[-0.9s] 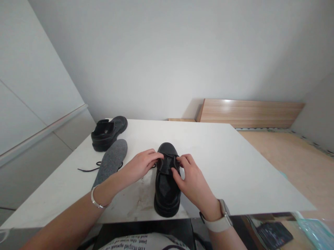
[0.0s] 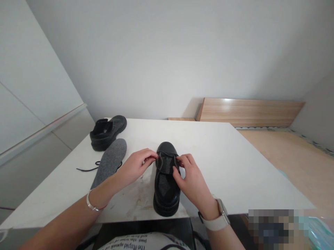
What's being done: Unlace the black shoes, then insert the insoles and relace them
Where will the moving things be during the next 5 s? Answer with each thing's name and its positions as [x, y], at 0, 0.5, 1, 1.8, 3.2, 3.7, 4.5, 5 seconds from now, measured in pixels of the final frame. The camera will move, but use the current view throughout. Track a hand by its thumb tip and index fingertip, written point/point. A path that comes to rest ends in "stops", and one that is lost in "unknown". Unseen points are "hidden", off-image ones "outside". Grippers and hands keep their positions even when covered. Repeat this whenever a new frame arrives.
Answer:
right hand: [176, 167]/[174, 161] [176, 167]/[174, 161] [177, 167]/[174, 161] [177, 166]/[175, 161] [178, 167]/[175, 162] [178, 166]/[175, 162] [182, 167]/[176, 157] [178, 160]/[172, 162]

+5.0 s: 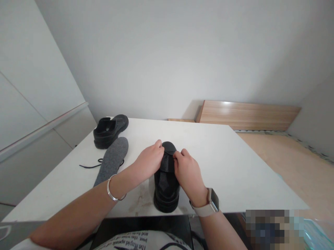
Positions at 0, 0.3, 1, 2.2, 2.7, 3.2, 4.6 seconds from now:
black shoelace: [169, 153] [168, 151] [170, 142] [168, 154] stops
left hand: [159, 154]/[161, 157] [164, 126]/[164, 129] [182, 112]/[175, 113] [126, 137]/[127, 135] [156, 157]/[159, 160] [159, 158]/[161, 160] [161, 159]/[160, 162]
right hand: [179, 159]/[173, 161] [180, 134]/[176, 135] [174, 109]/[174, 107] [221, 151]/[218, 150] [184, 163]/[181, 164] [181, 160]/[176, 160] [178, 163]/[172, 164]

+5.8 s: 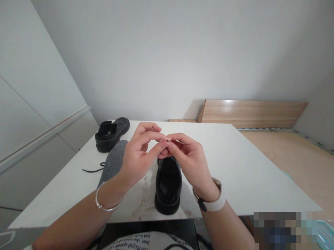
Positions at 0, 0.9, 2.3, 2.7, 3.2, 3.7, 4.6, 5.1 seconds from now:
black shoelace: hidden [169, 149] [173, 148] [169, 158] stops
left hand: [167, 142]/[168, 139] [172, 135]/[171, 137] [174, 147]/[174, 147] [142, 135]/[143, 138] [156, 162]/[158, 165] [157, 168]/[158, 170] [161, 162]/[162, 165] [161, 167]/[168, 163]
right hand: [165, 142]/[165, 141] [170, 142]/[168, 141] [178, 145]/[177, 144] [203, 147]/[201, 153] [185, 166]/[181, 166] [184, 169]/[178, 170] [180, 166]/[172, 165] [178, 172]/[168, 161]

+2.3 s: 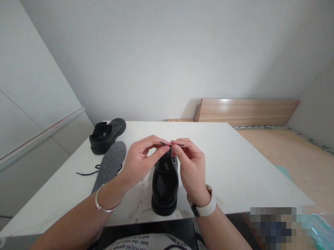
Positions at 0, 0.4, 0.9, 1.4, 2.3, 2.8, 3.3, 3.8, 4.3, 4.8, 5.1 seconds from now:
black shoelace: [169, 148] [165, 158] [165, 159] [166, 158] [165, 159] [165, 157] [166, 160] [168, 154] [168, 153] [170, 162] [169, 161]
left hand: [169, 147]/[170, 147] [137, 136]/[139, 139] [152, 163]/[154, 165] [153, 168]/[154, 170] [157, 163]/[159, 165] [157, 168]/[164, 163] [162, 158]/[166, 161] [172, 152]/[171, 155] [172, 154]/[169, 163] [171, 162]/[173, 160] [169, 166]/[174, 165]
right hand: [174, 145]/[172, 144] [199, 146]/[197, 153] [182, 166]/[177, 166] [180, 169]/[174, 169] [176, 166]/[168, 165] [174, 172]/[164, 161] [172, 162]/[166, 165] [171, 151]/[167, 151] [172, 155]/[169, 154] [173, 169]/[170, 169] [171, 157]/[165, 157]

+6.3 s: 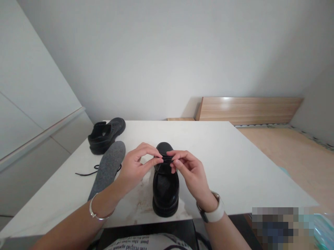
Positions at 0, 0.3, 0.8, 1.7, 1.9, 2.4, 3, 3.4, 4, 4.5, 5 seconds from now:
black leather shoe: [165, 180] [165, 180] [165, 180] [165, 180] [165, 180] [165, 180] [165, 180] [165, 180] [165, 178] [189, 151] [196, 147]
black shoelace: [166, 160] [169, 158] [170, 159] [170, 161] [170, 162] [168, 164] [169, 166] [167, 162] [165, 161] [187, 139] [195, 137]
left hand: [162, 159]/[161, 159] [167, 157]/[169, 155] [166, 158]/[165, 159] [171, 161]/[170, 162] [169, 161]/[170, 163] [165, 166]/[168, 165] [167, 163]/[168, 166] [161, 165]/[165, 161] [126, 139]/[124, 130] [108, 139]/[105, 134] [106, 137]/[104, 137]
right hand: [174, 160]/[173, 161] [170, 160]/[170, 161] [185, 155]/[183, 156] [171, 163]/[171, 152] [176, 164]/[172, 166] [174, 167]/[169, 165] [170, 160]/[165, 161] [173, 163]/[170, 163] [172, 172]/[173, 155] [200, 144]/[194, 139] [205, 138]/[204, 136]

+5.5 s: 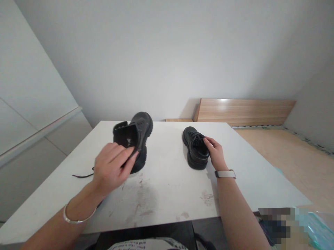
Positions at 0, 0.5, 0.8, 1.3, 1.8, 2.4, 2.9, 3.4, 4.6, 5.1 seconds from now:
black leather shoe: [133, 141] [168, 172] [166, 175] [166, 175] [167, 170] [164, 184] [164, 184] [167, 176] stops
gray felt insole: [106, 174] [106, 174] [106, 174] [106, 175] [116, 166] [153, 156] [161, 152] [172, 169] [165, 160] hidden
left hand: [136, 154]/[137, 153] [178, 198]/[177, 194] [122, 160]/[118, 149] [113, 160]/[108, 155] [116, 153]/[114, 145] [154, 151]/[153, 149] [162, 152]/[164, 146] [165, 155]/[166, 155] [167, 149]/[162, 153] [167, 150]/[163, 153]
right hand: [204, 139]/[202, 138] [203, 139]/[202, 138] [204, 139]/[202, 138] [172, 174]/[171, 161] [160, 191]/[156, 179] [150, 194]/[160, 166] [171, 169]/[172, 168] [171, 176]/[174, 183] [173, 163]/[177, 168] [168, 163]/[171, 166]

